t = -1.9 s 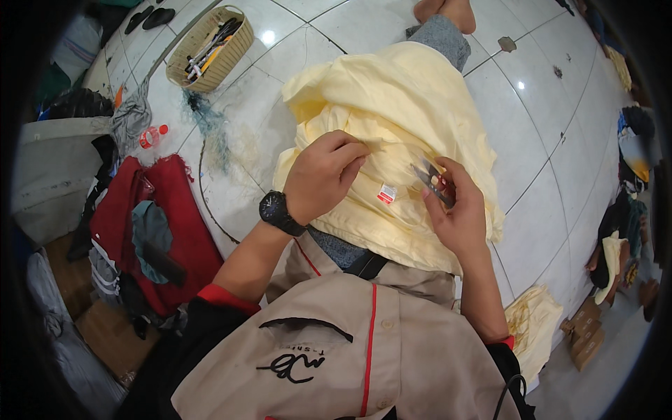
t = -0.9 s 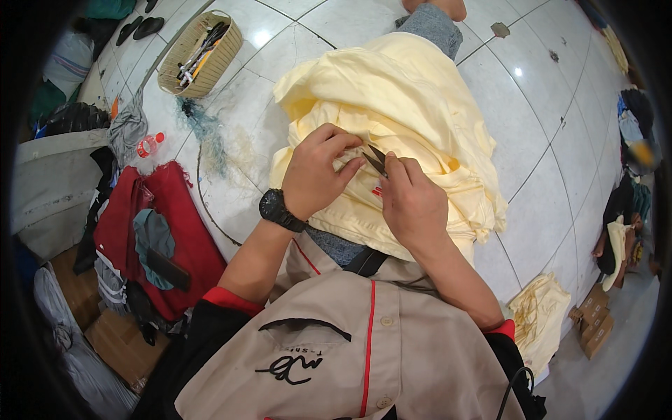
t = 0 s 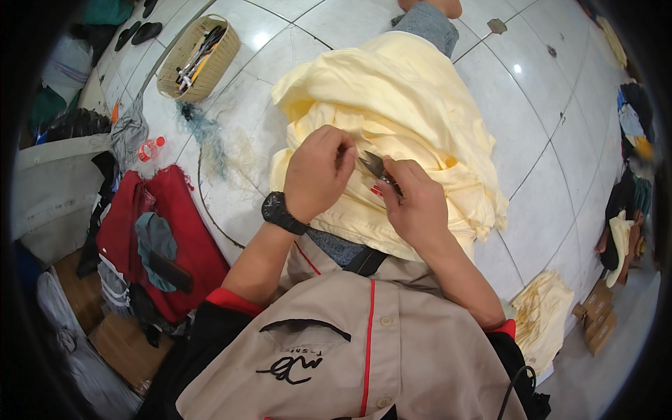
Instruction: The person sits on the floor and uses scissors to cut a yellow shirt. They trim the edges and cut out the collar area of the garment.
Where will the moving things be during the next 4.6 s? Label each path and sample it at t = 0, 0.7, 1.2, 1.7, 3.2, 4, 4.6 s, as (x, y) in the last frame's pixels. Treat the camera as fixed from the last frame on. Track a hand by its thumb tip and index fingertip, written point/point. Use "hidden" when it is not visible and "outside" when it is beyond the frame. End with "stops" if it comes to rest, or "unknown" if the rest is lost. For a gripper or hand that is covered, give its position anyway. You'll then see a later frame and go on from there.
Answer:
thread snips with red handle: (379, 170) (509, 183) (478, 171) (491, 218) (440, 212) (466, 200) (471, 203)
pale yellow T-shirt: (382, 152) (388, 164) (408, 165) (406, 174) (411, 175) (407, 170) (409, 165)
left hand: (351, 152)/(348, 146) (212, 166)/(206, 161) (382, 186)/(394, 179) (338, 214)/(343, 211) (415, 209)/(411, 206) (404, 201)/(412, 179) (432, 198)/(429, 192)
right hand: (381, 186)/(384, 159) (481, 164)/(487, 164) (451, 157)/(472, 177) (474, 198)/(490, 217) (443, 234)/(451, 215) (439, 196)/(436, 203) (446, 199)/(450, 202)

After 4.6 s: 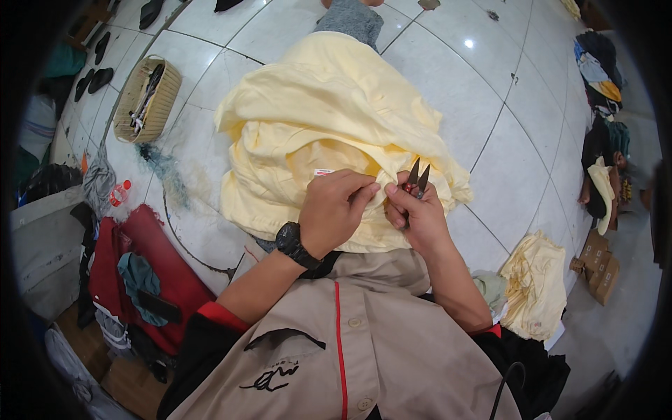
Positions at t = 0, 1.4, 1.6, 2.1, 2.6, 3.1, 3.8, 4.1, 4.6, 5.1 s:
thread snips with red handle: (416, 183) (390, 183) (401, 195) (395, 205) (372, 199) (401, 197) (440, 195) (425, 201) (419, 206) (411, 202)
left hand: (372, 187)/(368, 182) (221, 190)/(212, 174) (344, 183)/(342, 172) (351, 186)/(354, 189) (355, 191)/(358, 192) (264, 192)/(272, 187) (362, 201)/(364, 190) (382, 193)/(385, 183) (375, 199)/(376, 195) (360, 208)/(359, 209)
right hand: (388, 185)/(394, 187) (369, 189)/(383, 195) (377, 197)/(382, 202) (387, 215)/(398, 192) (387, 225)/(386, 193) (383, 205)/(394, 177) (407, 189)/(404, 183) (391, 198)/(390, 190) (390, 206)/(388, 198) (395, 210)/(404, 182)

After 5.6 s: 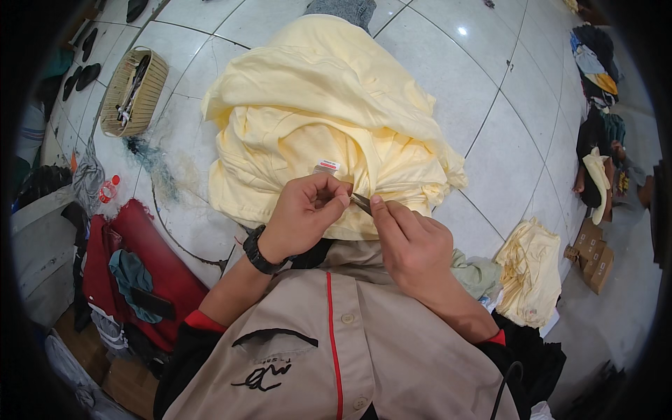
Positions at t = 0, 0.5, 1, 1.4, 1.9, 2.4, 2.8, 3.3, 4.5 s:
thread snips with red handle: (363, 204) (363, 198) (379, 189) (412, 207) (412, 196) (405, 202) (384, 226) (362, 214) (362, 211)
pale yellow T-shirt: (334, 152) (334, 152) (332, 156) (334, 151) (336, 154) (334, 162) (325, 162) stops
left hand: (345, 197)/(344, 202) (347, 197)/(345, 200) (173, 201)/(160, 187) (349, 193)/(358, 177) (358, 200)/(353, 183) (335, 203)/(336, 198) (319, 229)/(319, 227) (331, 228)/(331, 223) (334, 228)/(329, 225)
right hand: (385, 234)/(377, 197) (382, 230)/(377, 195) (367, 197)/(369, 171) (389, 203)/(390, 198) (391, 200)/(389, 196) (382, 206)/(386, 185) (382, 237)/(384, 206) (374, 240)/(372, 209) (372, 235)/(372, 202)

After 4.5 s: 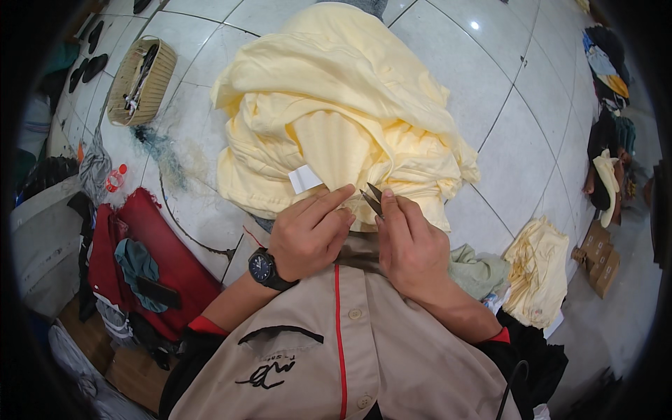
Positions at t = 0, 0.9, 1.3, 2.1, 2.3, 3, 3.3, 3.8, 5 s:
thread snips with red handle: (375, 202) (345, 201) (344, 200) (381, 191) (416, 159) (392, 180) (366, 173) (299, 162) (421, 174)
pale yellow T-shirt: (340, 150) (338, 149) (338, 148) (326, 142) (330, 143) (319, 147) (310, 137) (308, 127) (326, 140)
left hand: (346, 219)/(341, 215) (340, 219)/(335, 214) (342, 216)/(339, 210) (266, 124)/(256, 137) (273, 136)/(265, 148) (234, 131)/(255, 114) (246, 133)/(262, 118) (263, 153)/(260, 147) (246, 136)/(247, 119)
right hand: (384, 227)/(385, 193) (362, 233)/(356, 198) (362, 232)/(359, 197) (362, 188)/(361, 175) (386, 164)/(388, 171) (372, 179)/(378, 178) (331, 169)/(338, 145) (290, 167)/(293, 151) (420, 179)/(419, 164)

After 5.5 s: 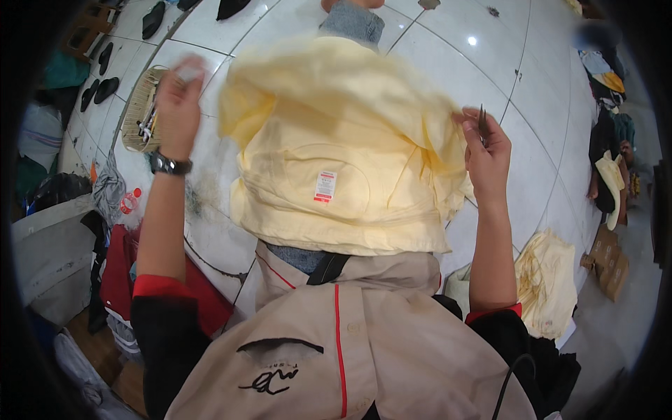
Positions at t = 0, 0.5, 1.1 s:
thread snips with red handle: (483, 128) (419, 184) (430, 176)
pale yellow T-shirt: (338, 173) (344, 166) (353, 165)
left hand: (214, 88)/(210, 69) (290, 163)/(288, 156) (368, 178)/(365, 170)
right hand: (460, 127)/(457, 122) (409, 191)/(411, 184) (408, 184)/(419, 161)

